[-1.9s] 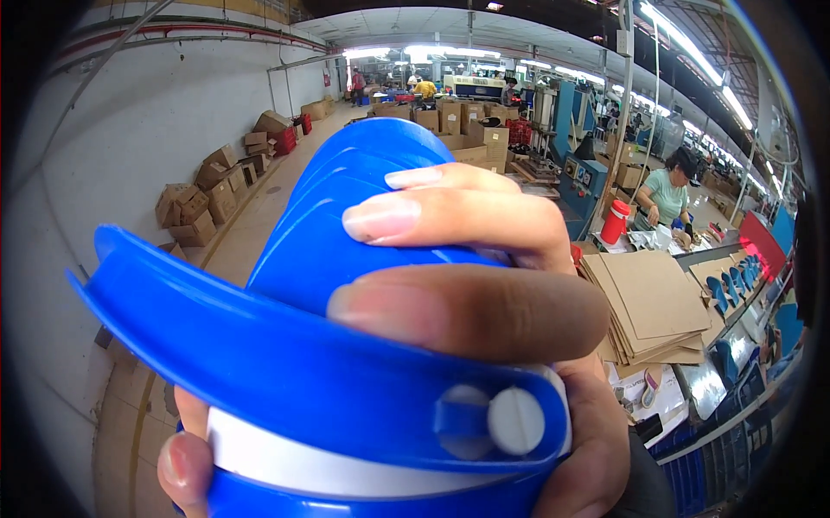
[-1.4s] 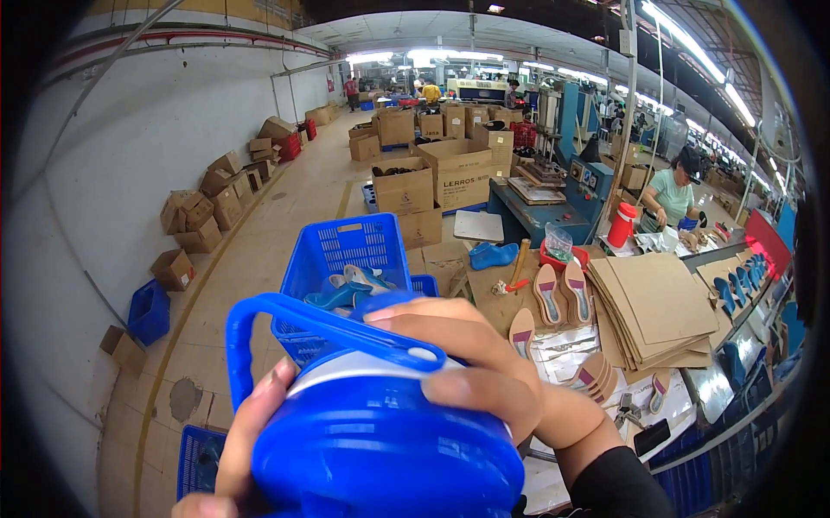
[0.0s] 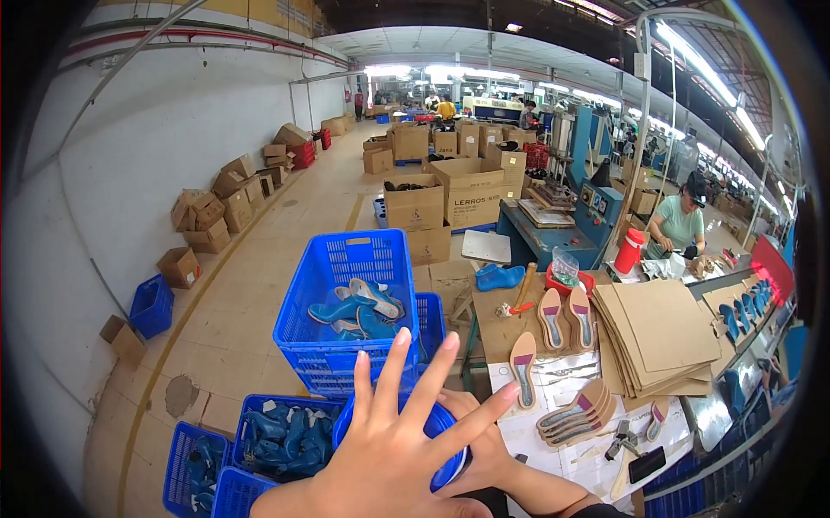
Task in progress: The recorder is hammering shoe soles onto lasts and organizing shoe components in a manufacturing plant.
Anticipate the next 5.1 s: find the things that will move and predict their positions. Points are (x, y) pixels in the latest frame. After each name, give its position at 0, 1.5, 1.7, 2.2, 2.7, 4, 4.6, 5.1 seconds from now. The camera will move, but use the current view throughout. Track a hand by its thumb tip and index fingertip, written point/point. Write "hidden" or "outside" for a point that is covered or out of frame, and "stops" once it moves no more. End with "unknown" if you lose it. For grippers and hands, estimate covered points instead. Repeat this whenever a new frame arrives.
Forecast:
blue insulated water jug: (405, 434) (699, 420) (696, 414) stops
tan insole with purple patch: (658, 414) (658, 414) (658, 414) (655, 414) (652, 412) (615, 390) (576, 393) (567, 392)
left hand: (485, 497)/(505, 389) (377, 426)/(362, 400) (378, 426)/(362, 400) (378, 426)/(363, 403) (375, 423)/(362, 401) (370, 424)/(356, 402) unknown
right hand: (419, 492)/(437, 394) (698, 407)/(722, 421) (696, 411)/(721, 422) (660, 419)/(662, 425) (637, 409)/(630, 418) (585, 420)/(570, 440) (557, 428)/(546, 443) (547, 429)/(539, 443)

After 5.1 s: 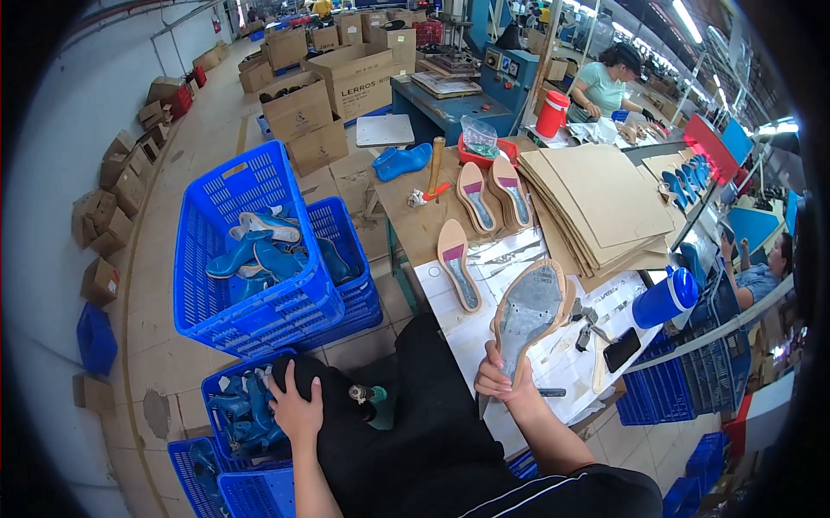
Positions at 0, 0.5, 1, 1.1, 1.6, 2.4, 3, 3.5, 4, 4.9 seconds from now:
tan insole with purple patch: (527, 313) (539, 308) (362, 400) (339, 400) (360, 373) (364, 362) stops
left hand: (316, 382)/(290, 364) (312, 383)/(288, 364) (374, 393)/(365, 368) (346, 386)/(348, 372) (362, 359)/(365, 352) (376, 357)/(376, 346) (376, 353)/(374, 342) (373, 352)/(370, 340) (373, 354)/(370, 341) (374, 355)/(373, 347)
right hand: (508, 346)/(502, 366) (518, 335)/(509, 352) (418, 442)/(418, 434) (450, 434)/(453, 421) (518, 411)/(539, 389) (528, 407)/(545, 387) (528, 406)/(543, 386) (532, 408)/(544, 387) (539, 413)/(549, 390) (531, 412)/(545, 390)

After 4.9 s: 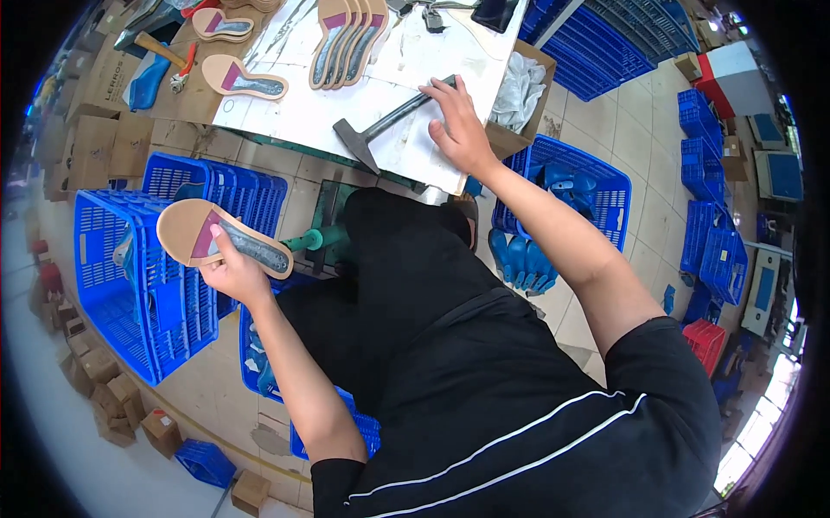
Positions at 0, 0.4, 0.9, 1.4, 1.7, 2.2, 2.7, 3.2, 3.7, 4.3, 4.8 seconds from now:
tan insole with purple patch: (223, 238) (223, 240) (226, 241) (232, 236) (239, 227) (232, 232) outside outside stops
stack of tan insoles: (346, 40) (346, 40) (346, 40) (346, 40) (346, 40) (346, 40) (346, 40) (350, 31) (355, 33) (289, 44) (273, 61)
left hand: (214, 227)/(213, 221) (215, 228)/(214, 222) (216, 231)/(216, 223) (220, 228)/(216, 224) (225, 222)/(222, 217) (214, 241)/(220, 227) (224, 227)/(230, 219) (232, 227)/(237, 226) (241, 233)/(240, 235) (241, 225)/(245, 233) (241, 223)/(246, 233)
right hand: (426, 123)/(424, 91) (424, 125)/(423, 91) (422, 128)/(422, 95) (420, 127)/(420, 93) (424, 133)/(425, 99) (265, 239)/(256, 228) (452, 2)/(457, 3) (356, 55)/(397, 29) (369, 43)/outside (308, 52)/(317, 57) (270, 86)/(291, 68)

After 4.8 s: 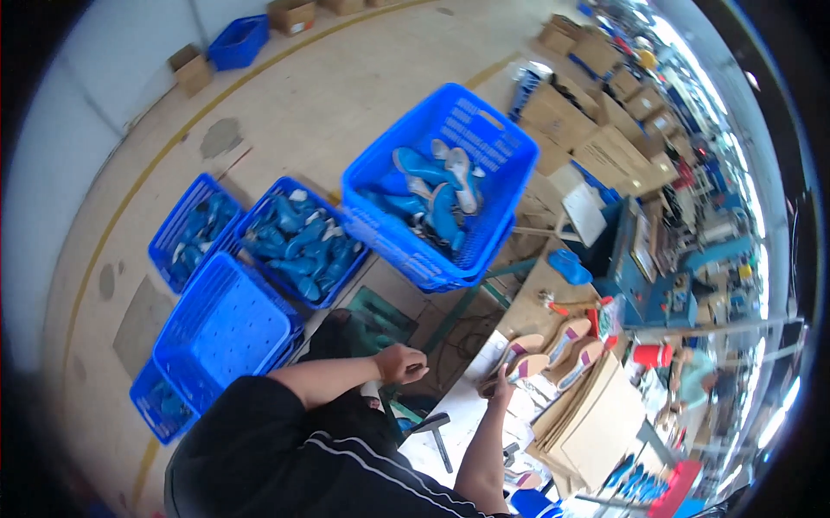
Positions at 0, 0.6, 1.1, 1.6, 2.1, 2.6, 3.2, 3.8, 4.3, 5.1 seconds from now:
stack of tan insoles: (516, 372) (496, 426) (490, 442) hidden hidden hidden hidden hidden hidden hidden
tan insole with purple patch: (515, 350) (497, 415) (482, 437) hidden hidden hidden hidden hidden hidden hidden
empty blue plastic crates: (227, 330) (227, 330) (227, 330) (227, 330) (214, 343) (207, 344) (166, 379) (213, 460) (223, 457) (222, 467)
left hand: (426, 369)/(419, 367) (426, 380)/(421, 376) (430, 378)/(422, 372) (335, 345)/(318, 328) (272, 357)/(275, 370) (259, 361)/(257, 362) (195, 424)/(197, 422) (211, 462)/(214, 458) (224, 482)/(235, 474) (218, 423)/(221, 420)
right hand: (501, 364)/(507, 371) (482, 440)/(512, 438) (469, 445)/(497, 446) (492, 389)/(510, 381) (405, 341)/(406, 340) (357, 286)/(367, 288) (302, 251)/(313, 252) (251, 260)/(262, 260) (251, 283)/(262, 282) (440, 348)/(446, 345)

